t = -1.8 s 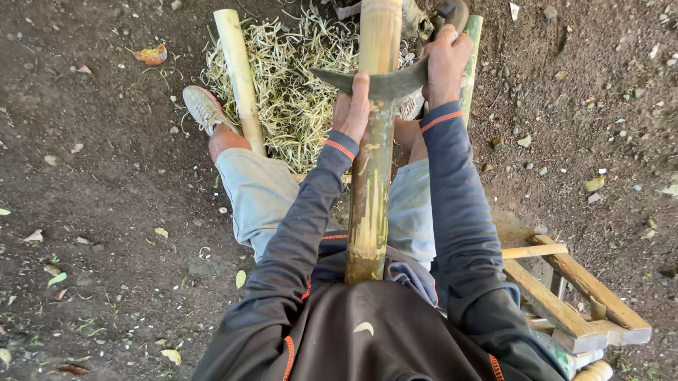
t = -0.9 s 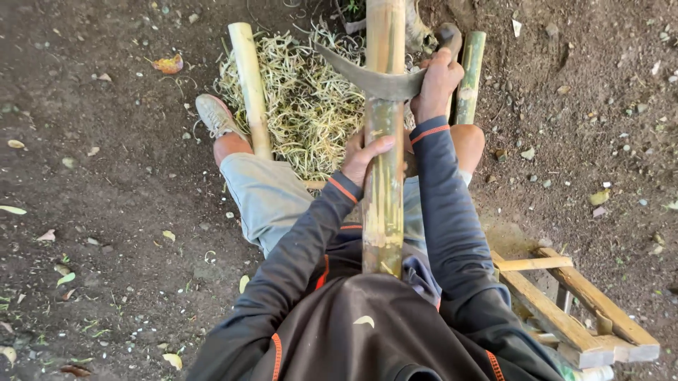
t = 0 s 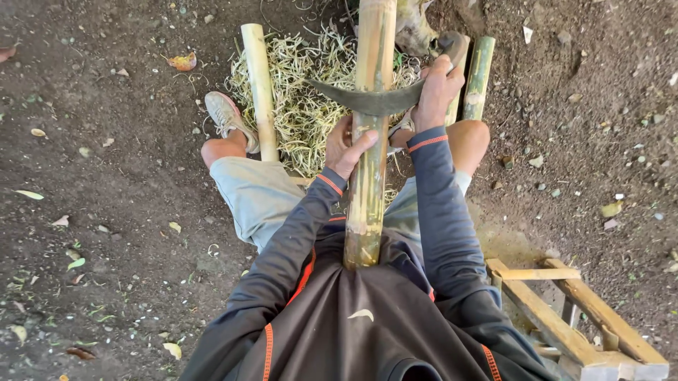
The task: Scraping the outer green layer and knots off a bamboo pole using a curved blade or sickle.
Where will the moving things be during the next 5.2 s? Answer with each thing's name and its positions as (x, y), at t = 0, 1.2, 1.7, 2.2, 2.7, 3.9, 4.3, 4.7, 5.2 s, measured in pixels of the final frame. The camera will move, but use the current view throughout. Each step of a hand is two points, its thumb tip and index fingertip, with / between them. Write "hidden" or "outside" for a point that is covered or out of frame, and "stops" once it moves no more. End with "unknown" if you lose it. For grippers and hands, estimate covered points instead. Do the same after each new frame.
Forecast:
curved sickle: (390, 101) (405, 107) (397, 104) (397, 108) (400, 56) (395, 102) (402, 29) (398, 97) (400, 52)
left hand: (372, 135)/(367, 117) (330, 74)/(339, 103) (324, 76)/(333, 106) (323, 77)/(332, 104) (328, 23)/(340, 52) (326, 72)/(336, 101) (335, 3)/(343, 29) (332, 59)/(339, 89) (334, 13)/(343, 45)
right hand: (447, 56)/(440, 61) (497, 86)/(483, 96) (467, 58)/(453, 68) (462, 61)/(446, 70) (472, 10)/(452, 27) (456, 55)/(438, 64) unknown

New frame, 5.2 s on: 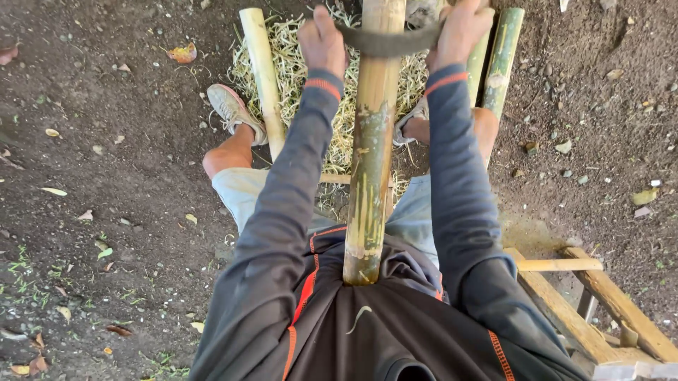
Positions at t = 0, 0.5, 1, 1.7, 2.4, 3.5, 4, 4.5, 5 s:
curved sickle: (398, 43) (397, 90) (397, 69) (398, 32) (391, 101) (396, 38) (399, 29) (398, 13) (398, 8)
left hand: (317, 8)/(331, 43) (317, 56)/(331, 87) (318, 29)/(326, 61) outside/(329, 25) (313, 71)/(323, 101) outside/(325, 9) outside/(327, 3) outside outside
right hand: outside/(461, 9) (469, 30)/(450, 41) (469, 18)/(455, 30) outside/(454, 2) (456, 46)/(439, 54) outside outside/(448, 2) outside outside

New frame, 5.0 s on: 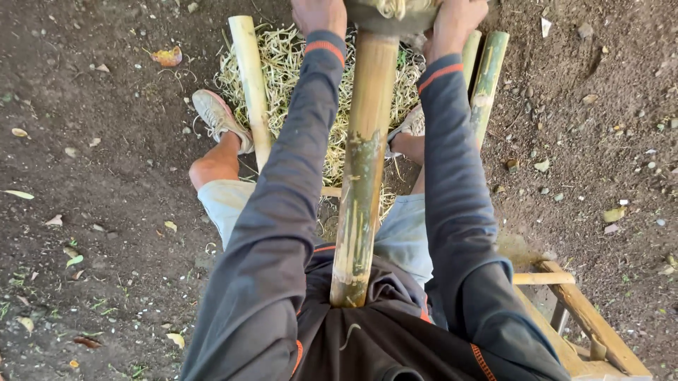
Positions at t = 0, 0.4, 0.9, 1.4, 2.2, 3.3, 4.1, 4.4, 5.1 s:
curved sickle: (396, 20) (393, 74) (397, 55) (395, 139) (402, 65) (401, 34) (406, 3) (406, 87) (414, 32)
left hand: outside/(320, 1) (307, 35)/(324, 69) (311, 18)/(322, 49) (314, 109)/(323, 139) (321, 28)/(331, 62) (314, 6)/(329, 35) outside/(336, 7) (326, 75)/(336, 95) (329, 12)/(338, 33)
right hand: outside (469, 14)/(451, 34) outside/(457, 18) (471, 83)/(452, 89) (485, 2)/(471, 11) outside outside (482, 14)/(477, 22) outside

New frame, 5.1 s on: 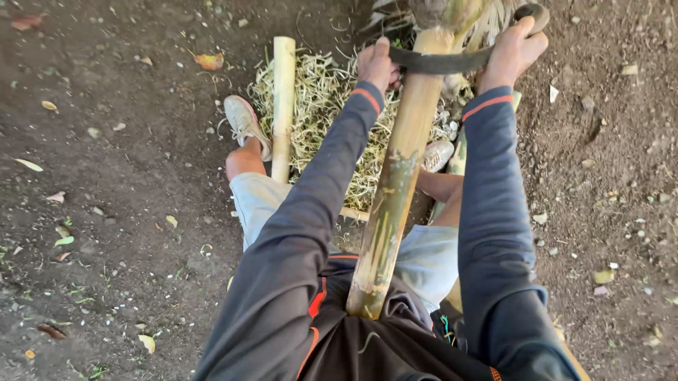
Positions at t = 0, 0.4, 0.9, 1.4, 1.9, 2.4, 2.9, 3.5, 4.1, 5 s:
thick partly scraped bamboo pole: (400, 169) (400, 169) (400, 169) (401, 177) (400, 174) (401, 177) (401, 187) (407, 207) (410, 230) (410, 230)
curved sickle: (453, 64) (458, 50) (436, 138) (435, 182) (482, 179) (477, 189) (462, 194) (456, 184) (430, 208) (397, 231)
left hand: (384, 33)/(387, 53) (388, 12)/(392, 32) (384, 107)/(383, 120) (414, 210)/(398, 181) (414, 214)/(383, 178) (414, 213)/(383, 176) (417, 214)/(388, 172) (421, 216)/(392, 173) (432, 212)/(427, 199) (385, 191)/(382, 203)
right hand: (533, 16)/(528, 19) (537, 7)/(528, 13) (514, 104)/(498, 110) (492, 162)/(479, 162) (538, 177)/(535, 173) (533, 187)/(530, 183) (529, 192)/(517, 186) (525, 187)/(514, 178) (527, 223)/(510, 206) (455, 272)/(500, 256)

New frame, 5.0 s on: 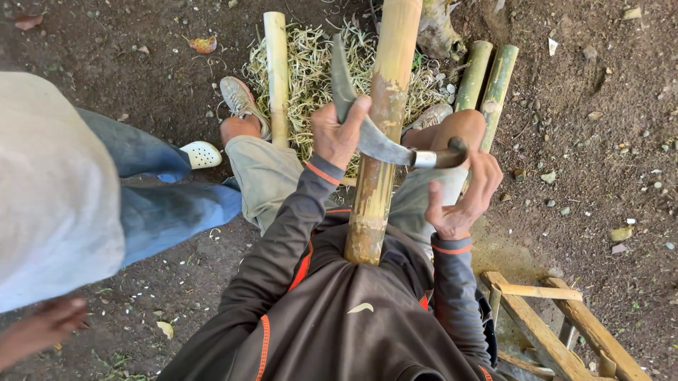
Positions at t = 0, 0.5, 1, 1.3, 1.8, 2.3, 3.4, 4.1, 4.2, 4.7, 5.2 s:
thick partly scraped bamboo pole: (385, 122) (385, 122) (385, 122) (383, 125) (386, 126) (387, 118) (396, 120) (405, 115) stops
curved sickle: (377, 144) (380, 164) (456, 180) (529, 143) (514, 140) (514, 137) (513, 117) (498, 109) (497, 111) (503, 124) (521, 140)
left hand: (361, 100)/(361, 119) (371, 114)/(368, 134) (313, 104)/(322, 113) (397, 191)/(373, 153) (398, 188)/(387, 166) (395, 186)/(381, 165) (397, 151)/(387, 119) (495, 140)/(485, 147) (492, 127)/(482, 137) (482, 121)/(479, 129) (429, 152)/(422, 162)
right hand: (435, 175)/(476, 151) (426, 182)/(414, 154) (443, 186)/(447, 170) (473, 153)/(469, 156) (461, 155)/(461, 157) (462, 152)/(462, 154) (475, 157)/(465, 147) (496, 179)/(447, 181) (493, 180)/(444, 183) (491, 189)/(445, 193) (504, 196)/(458, 192)

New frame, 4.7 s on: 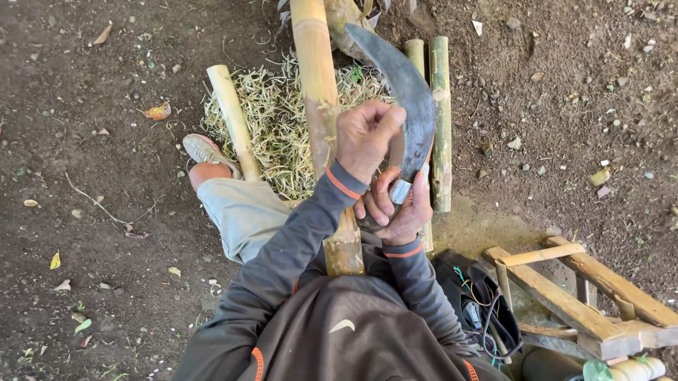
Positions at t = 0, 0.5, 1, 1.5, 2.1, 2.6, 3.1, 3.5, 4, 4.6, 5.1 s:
thick partly scraped bamboo pole: (325, 127) (325, 127) (323, 138) (321, 138) (322, 139) (321, 134) (319, 142) (315, 138) (316, 144) (321, 138) (332, 134)
curved sickle: (416, 111) (438, 121) (449, 115) (489, 112) (475, 109) (441, 92) (381, 73) (368, 64) (366, 65) (381, 90) (355, 106)
left hand: (398, 113)/(399, 121) (361, 154)/(359, 165) (346, 190)/(318, 155) (347, 203)/(321, 172) (335, 204)/(330, 184) (304, 181)/(347, 181) (310, 186)/(342, 192) (308, 174)/(340, 182) (311, 182)/(341, 192) (334, 181)/(318, 157) (354, 179)/(321, 154)
right hand: (427, 172)/(385, 188) (442, 176)/(399, 184) (455, 176)/(406, 176) (472, 183)/(421, 165) (445, 192)/(414, 155) (426, 146)/(419, 132) (378, 115)/(369, 106) (367, 89)/(354, 97) (364, 88)/(353, 99) (369, 115)/(358, 125) (353, 123)/(342, 127)

